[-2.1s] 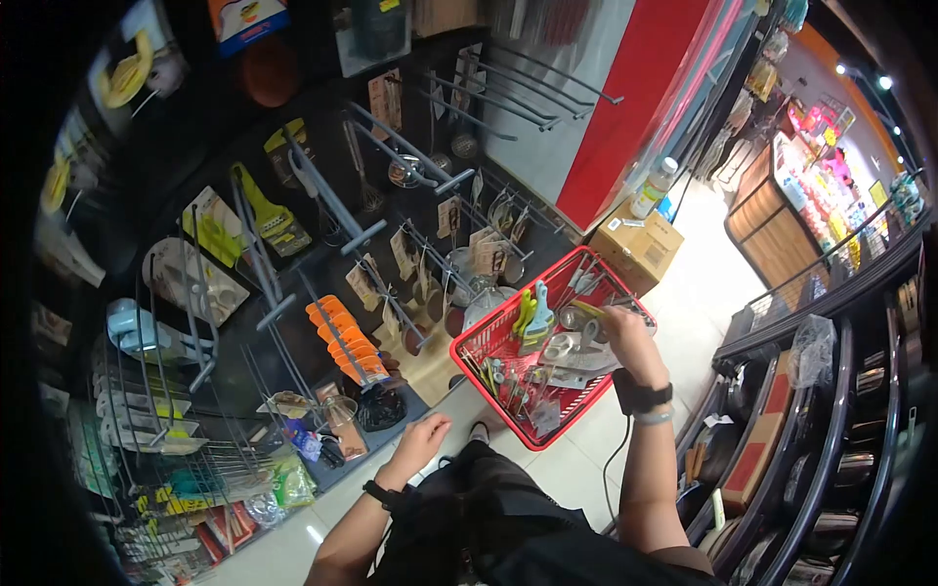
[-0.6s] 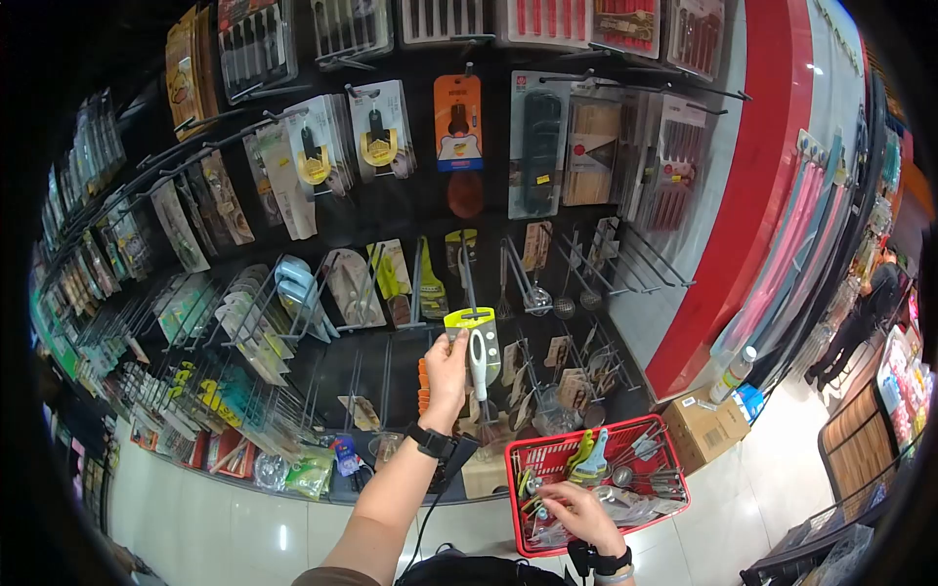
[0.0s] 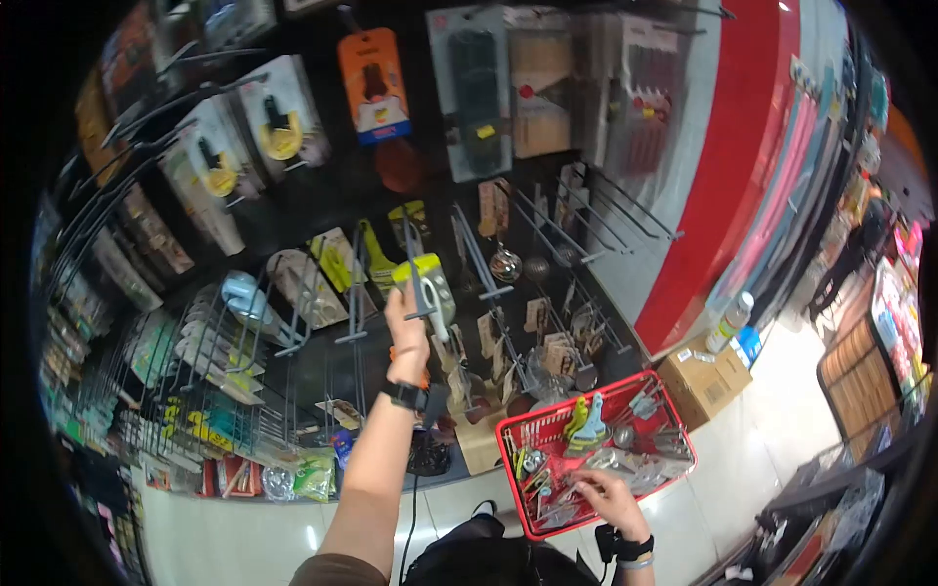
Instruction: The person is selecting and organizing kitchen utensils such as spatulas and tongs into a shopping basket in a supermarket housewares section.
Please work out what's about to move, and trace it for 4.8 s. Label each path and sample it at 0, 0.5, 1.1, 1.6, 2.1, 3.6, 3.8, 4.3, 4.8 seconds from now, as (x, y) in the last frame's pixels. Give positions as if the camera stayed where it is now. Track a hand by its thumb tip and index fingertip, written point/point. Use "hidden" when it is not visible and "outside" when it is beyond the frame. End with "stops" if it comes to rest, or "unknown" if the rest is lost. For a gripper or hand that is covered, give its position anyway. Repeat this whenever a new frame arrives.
white-handled utensil on green card: (428, 290) (408, 239) (402, 234) stops
packaged fork on pale card: hidden (604, 476) (583, 467) (595, 471) (586, 421) (58, 365) (73, 355) (82, 317) (115, 272)
left hand: (399, 275)/(406, 281) (392, 225)/(386, 225) (464, 368)/(463, 359) (540, 456)/(540, 450) (581, 474)/(578, 417) (94, 393)/(68, 392) (113, 393)/(80, 391) (114, 361)/(78, 355) (149, 308)/(107, 296)
right hand: (587, 480)/(584, 468) (628, 494)/(631, 492) (577, 454)/(582, 453) (613, 461)/(607, 466) (657, 428)/(639, 423) (450, 496)/(432, 485) (447, 497)/(428, 486) (458, 494)/(439, 483) (457, 490)/(439, 479)

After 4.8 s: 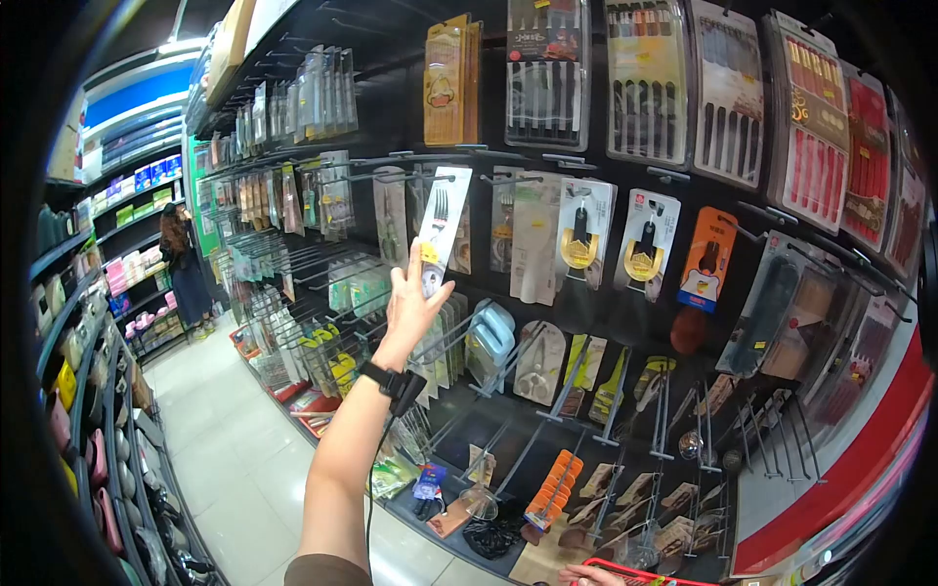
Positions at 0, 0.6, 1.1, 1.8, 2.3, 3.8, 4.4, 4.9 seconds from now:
packaged fork on pale card: (438, 230) (505, 228) hidden hidden hidden hidden (497, 224) (497, 224)
scissors on white card: outside outside outside outside outside outside (535, 562) (465, 464)
scissors on white card: hidden hidden hidden hidden hidden outside (590, 548) (524, 545)
left hand: (450, 285)/(416, 238) (500, 267)/(473, 220) (457, 267)/(458, 245) outside outside outside (475, 568)/(480, 559) (425, 497)/(424, 486)
right hand: (580, 583)/(572, 569) (604, 583)/(598, 572) outside outside outside outside (623, 555)/(609, 542) (578, 539)/(566, 529)

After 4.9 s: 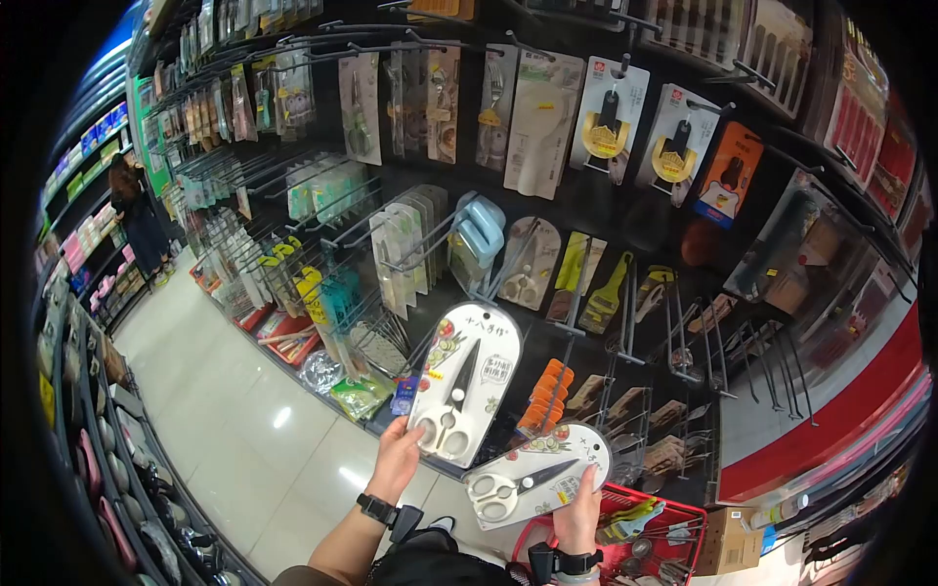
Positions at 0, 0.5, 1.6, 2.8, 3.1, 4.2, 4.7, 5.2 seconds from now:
scissors on white card: (463, 385) (471, 363) (531, 263) (531, 263) hidden hidden hidden hidden
scissors on white card: (536, 476) (548, 478) (530, 470) (504, 311) (520, 278) stops
green peeler on green-white card: outside outside outside outside outside outside outside (648, 521)
left hand: (422, 430)/(419, 416) (432, 400)/(431, 391) (542, 428)/(546, 417) (491, 267)/(491, 264) (500, 255)/(496, 253) (512, 476)/(507, 476) (578, 511)/(576, 508) (629, 535)/(657, 522)
right hand: (595, 468)/(578, 456) (605, 469)/(590, 456) (569, 453)/(557, 443) (639, 535)/(634, 543) outside/(652, 585) outside outside (680, 545)/(676, 539)

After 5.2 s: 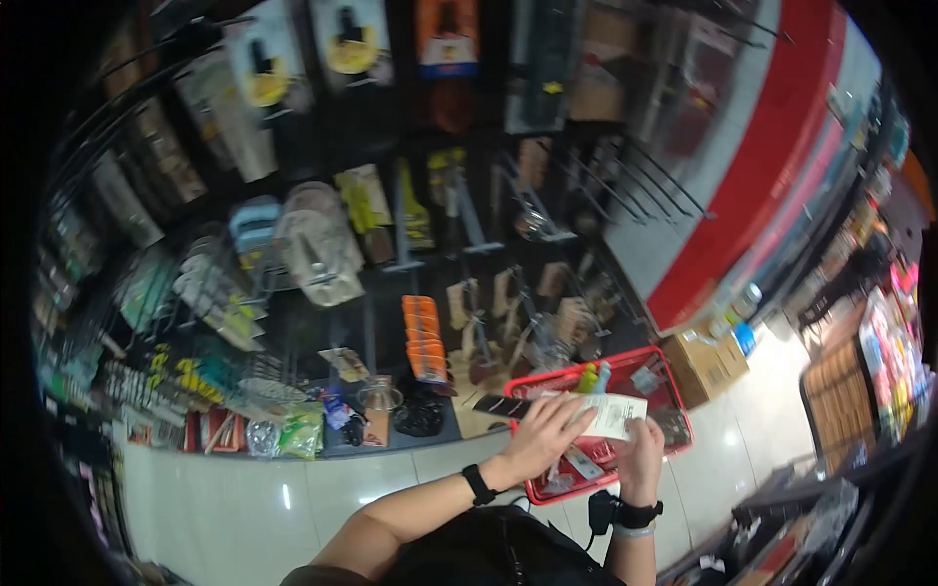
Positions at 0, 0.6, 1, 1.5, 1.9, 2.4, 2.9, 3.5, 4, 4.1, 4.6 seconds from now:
green peeler on green-white card: (579, 415) (378, 338) (369, 331) (400, 253) (372, 219) (383, 212) stops
green peeler on green-white card: hidden (656, 461) (656, 461) (656, 461) (656, 461) (651, 453) (656, 446) (521, 371) (369, 324) (370, 315) (398, 260)
left hand: (570, 437)/(589, 412) (387, 340)/(380, 327) (376, 329)/(370, 320) (377, 250)/(371, 243) (355, 250)/(357, 244) (405, 333)/(398, 318) (516, 404)/(520, 388) (483, 370)/(484, 376) (344, 307)/(355, 314) (345, 304)/(356, 311) (356, 241)/(358, 231)
right hand: (633, 422)/(624, 418) (531, 423)/(524, 419) (537, 432)/(531, 429) (587, 455)/(583, 452) (643, 478)/(637, 482) (675, 447)/(677, 456) (666, 443)/(661, 452) (561, 406)/(553, 426) (541, 422)/(530, 443) (544, 425)/(531, 438) (618, 456)/(614, 469)

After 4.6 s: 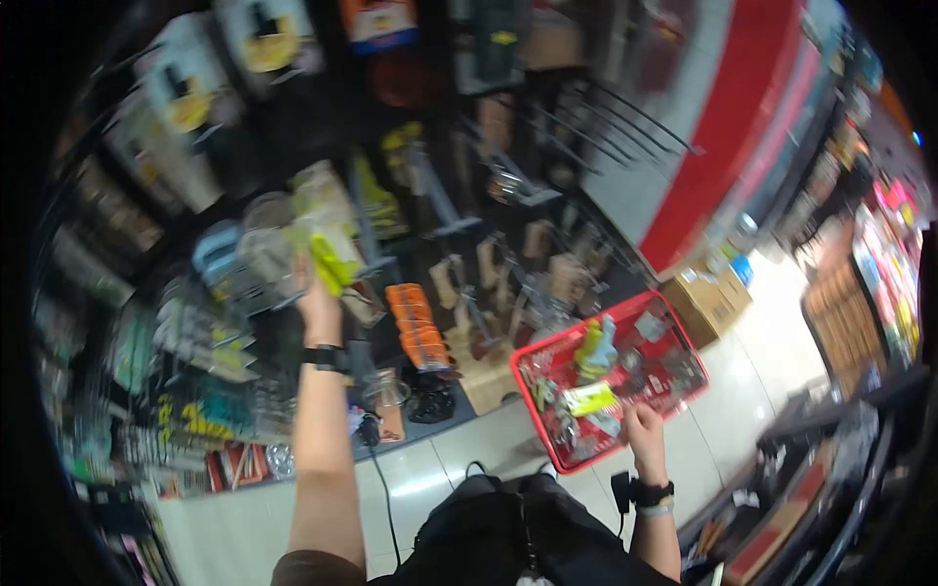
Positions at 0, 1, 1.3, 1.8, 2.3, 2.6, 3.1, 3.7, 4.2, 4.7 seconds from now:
green peeler on green-white card: (331, 258) (299, 229) (299, 229) (299, 229) (299, 229) (299, 229) (299, 229) hidden hidden hidden
green peeler on green-white card: (592, 397) (592, 397) (588, 382) (608, 342) (538, 344) (383, 368) (310, 341) (312, 245) (300, 247) (300, 247)
small packaged fork on pale card: (604, 422) (604, 422) (604, 422) (604, 422) (604, 422) (604, 422) (604, 422) (604, 422) (604, 422) (583, 400)
left hand: (282, 253)/(282, 242) (419, 419)/(421, 419) (421, 446)/(423, 445) (498, 398)/(496, 392) (534, 368)/(519, 348) (371, 350)/(362, 347) (298, 316)/(293, 308) (287, 241)/(284, 239) (375, 354)/(377, 355) (417, 437)/(417, 435)
right hand: (620, 399)/(620, 413) (568, 384)/(563, 374) (562, 394)/(554, 378) (604, 360)/(613, 321) (513, 378)/(548, 309) (464, 428)/(473, 355) (487, 442)/(484, 404) (620, 421)/(625, 426) (600, 413)/(602, 405) (586, 407)/(598, 407)

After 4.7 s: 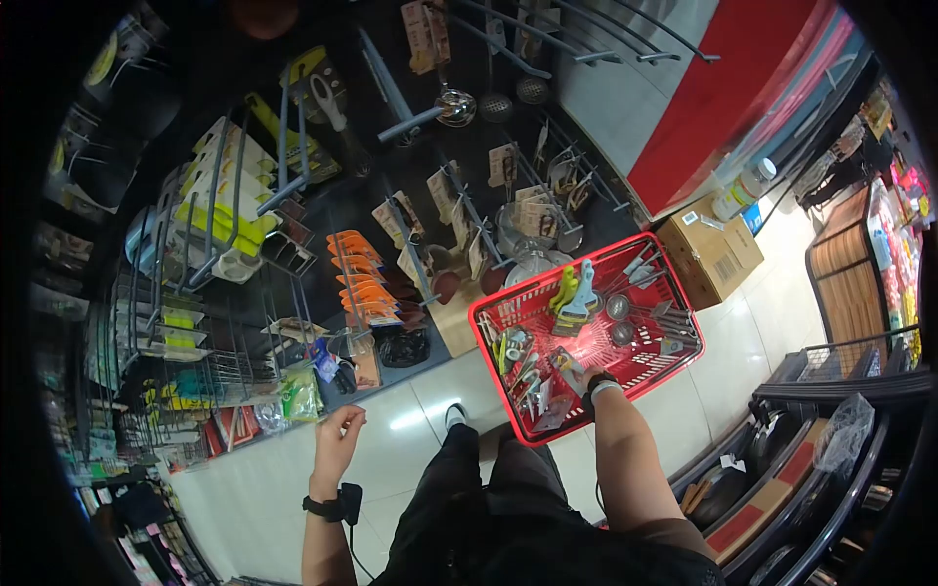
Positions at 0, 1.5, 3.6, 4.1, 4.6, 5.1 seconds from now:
small packaged fork on pale card: (570, 369) (238, 450) hidden hidden hidden hidden
left hand: (363, 417)/(364, 414) (254, 417)/(249, 406) unknown
right hand: (574, 375)/(587, 376) (375, 486)/(363, 429) unknown

